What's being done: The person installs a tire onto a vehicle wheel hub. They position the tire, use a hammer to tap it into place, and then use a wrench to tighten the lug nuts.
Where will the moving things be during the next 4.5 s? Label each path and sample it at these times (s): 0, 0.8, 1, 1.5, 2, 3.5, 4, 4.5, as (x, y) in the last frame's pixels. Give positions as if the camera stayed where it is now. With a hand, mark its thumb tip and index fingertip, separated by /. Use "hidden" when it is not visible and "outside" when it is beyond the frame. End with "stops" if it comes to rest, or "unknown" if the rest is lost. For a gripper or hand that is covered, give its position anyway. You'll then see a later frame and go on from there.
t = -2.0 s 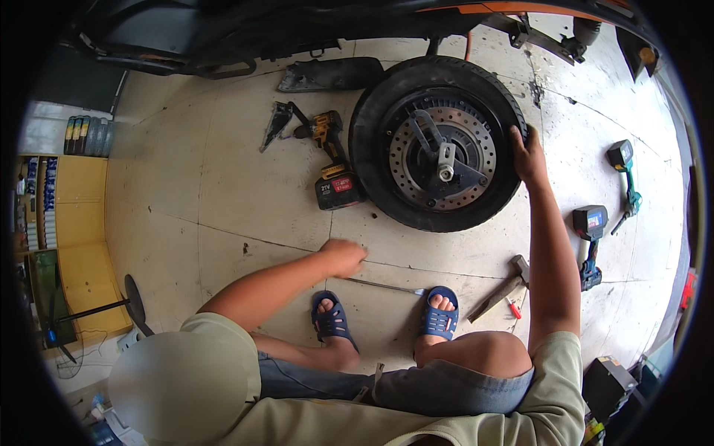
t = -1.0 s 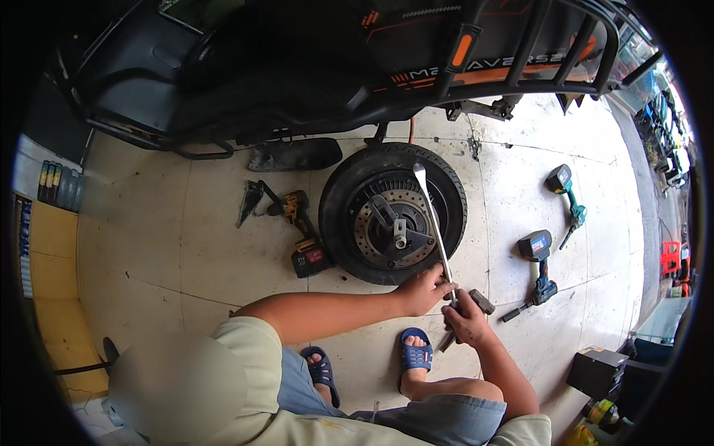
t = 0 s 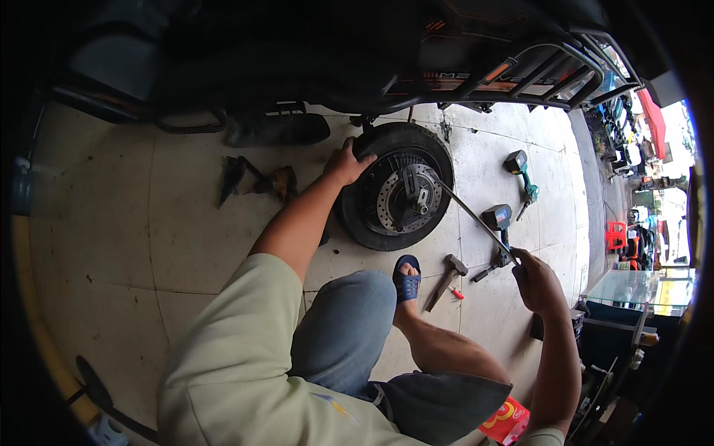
silver tire lever with red handle: (482, 224) (429, 142) (421, 133) (411, 124) (401, 118) (413, 156) (429, 198) (411, 217)
right hand: (518, 270)/(515, 253) (493, 149)/(496, 135) (483, 126)/(498, 127) (470, 108)/(484, 114) (451, 89)/(474, 104) (463, 161)/(476, 159) (468, 229)/(476, 232) (440, 258)/(447, 262)

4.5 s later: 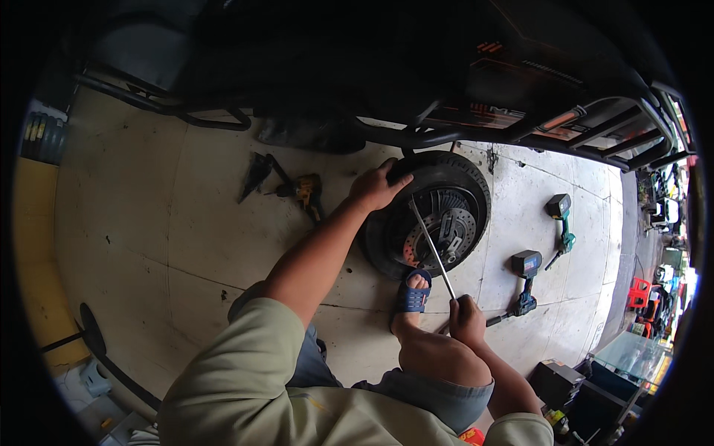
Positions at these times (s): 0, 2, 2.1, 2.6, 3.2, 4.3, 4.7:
silver tire lever with red handle: (435, 252) (406, 244) (407, 243) (415, 244) (422, 248) stops
flat dark pry bar: (282, 175) (282, 175) (282, 175) (282, 175) (282, 175) (250, 251) (378, 290)
left hand: (411, 178)/(392, 162) (393, 168)/(385, 154) (392, 168)/(384, 155) (398, 176)/(386, 154) (242, 228)/(236, 230) (262, 250)/(265, 243) (387, 314)/(387, 309)
right hand: (453, 303)/(459, 307) (406, 277)/(417, 284) (411, 276)/(424, 283) (417, 276)/(443, 269) (442, 297)/(458, 293) (436, 327)/(437, 326) (418, 281)/(402, 289)

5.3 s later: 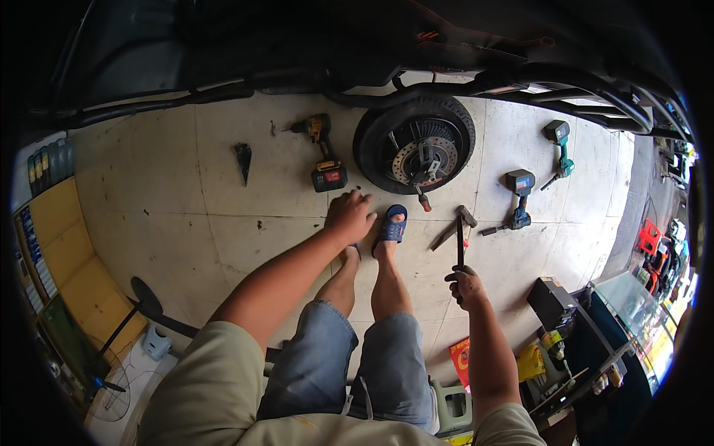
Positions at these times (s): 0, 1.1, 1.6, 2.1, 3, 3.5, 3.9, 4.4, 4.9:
flat dark pry bar: (461, 252) (465, 131) (467, 119) (447, 112) (467, 121) (489, 116) (479, 107) (494, 125) (489, 125)
left hand: (374, 216)/(373, 199) (404, 132)/(389, 95) (405, 129)/(392, 95) (399, 123)/(387, 98) (399, 117)/(388, 99) (397, 115)/(390, 97) (420, 96)/(408, 75) (417, 100)/(405, 81) (413, 112)/(402, 85)
right hand: (455, 274)/(453, 267) (491, 151)/(484, 146) (492, 137)/(490, 137) (474, 134)/(468, 131) (501, 142)/(497, 138) (515, 126)/(507, 113) (514, 94)/(503, 103) (515, 138)/(505, 127) (507, 138)/(499, 124)

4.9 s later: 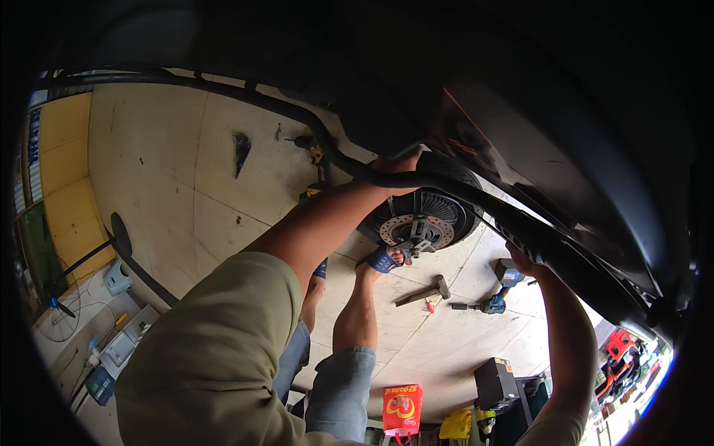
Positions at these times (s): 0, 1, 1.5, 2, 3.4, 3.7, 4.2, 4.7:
flat dark pry bar: (496, 232) (483, 240) (478, 244) (489, 253) (476, 232) (487, 221) (494, 209) (500, 198)
left hand: (425, 177)/(425, 143) (432, 180)/(419, 146) (427, 180)/(412, 147) (426, 175)/(431, 142) (415, 196)/(413, 154) (419, 176)/(426, 150) (414, 168)/(427, 149) (422, 177)/(429, 149)
right hand: (511, 243)/(509, 225) (505, 247)/(502, 236) (486, 261)/(487, 248) (498, 271)/(501, 274) (496, 262)/(498, 251) (508, 228)/(512, 219) (529, 213)/(532, 215) (543, 197)/(541, 200)

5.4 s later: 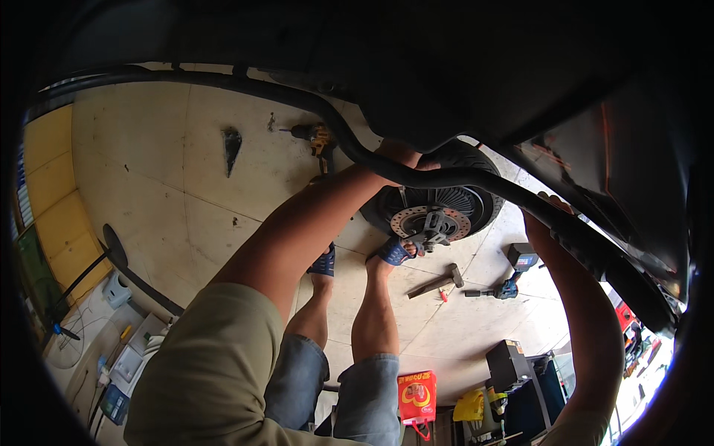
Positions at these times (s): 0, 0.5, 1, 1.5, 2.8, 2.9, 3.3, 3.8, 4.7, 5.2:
flat dark pry bar: (515, 181) (514, 181) (504, 168) (487, 203) (482, 226) (504, 236) (525, 224) hidden hidden (496, 241)
left hand: (438, 167)/(443, 131) (437, 166)/(439, 131) (439, 164)/(439, 129) (438, 160)/(440, 129) (446, 166)/(444, 133) (441, 167)/(439, 135) (434, 152)/(441, 128) (450, 159)/(449, 136) (463, 160)/(466, 133) (456, 167)/(456, 139)
right hand: (529, 204)/(535, 209) (520, 195)/(529, 186) (515, 182)/(526, 176) (493, 213)/(515, 219) (505, 268)/(502, 242) (521, 276)/(521, 254) (546, 233)/(538, 219) (533, 227)/(526, 214) (535, 233)/(532, 219) (498, 260)/(499, 247)

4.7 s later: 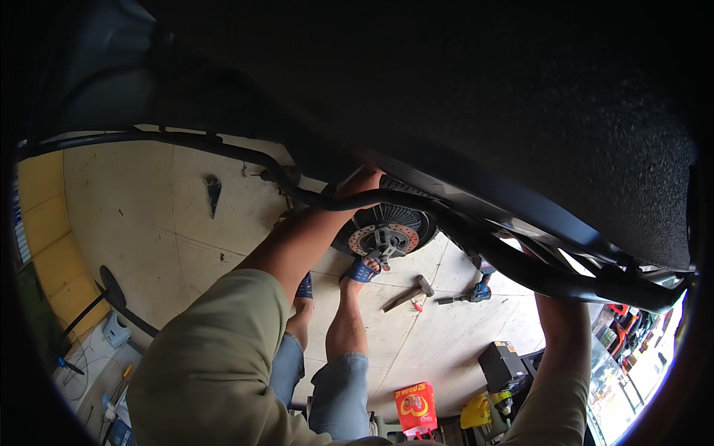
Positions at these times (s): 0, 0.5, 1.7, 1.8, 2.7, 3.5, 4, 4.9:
flat dark pry bar: hidden (446, 248) hidden hidden (447, 252) (436, 240) (423, 240) (448, 236)
left hand: (399, 181)/(398, 159) (395, 188)/(393, 164) (390, 187)/(388, 164) (392, 188)/(390, 165) (388, 182)/(384, 160) (373, 172)/(381, 159) (376, 166)/(377, 154) (371, 173)/(374, 159)
right hand: (479, 234)/(477, 222) (449, 264)/(451, 252) (446, 255)/(449, 251) (447, 256)/(450, 251) (450, 256)/(452, 255) (446, 268)/(450, 254) (424, 274)/(430, 257) (457, 261)/(456, 253)

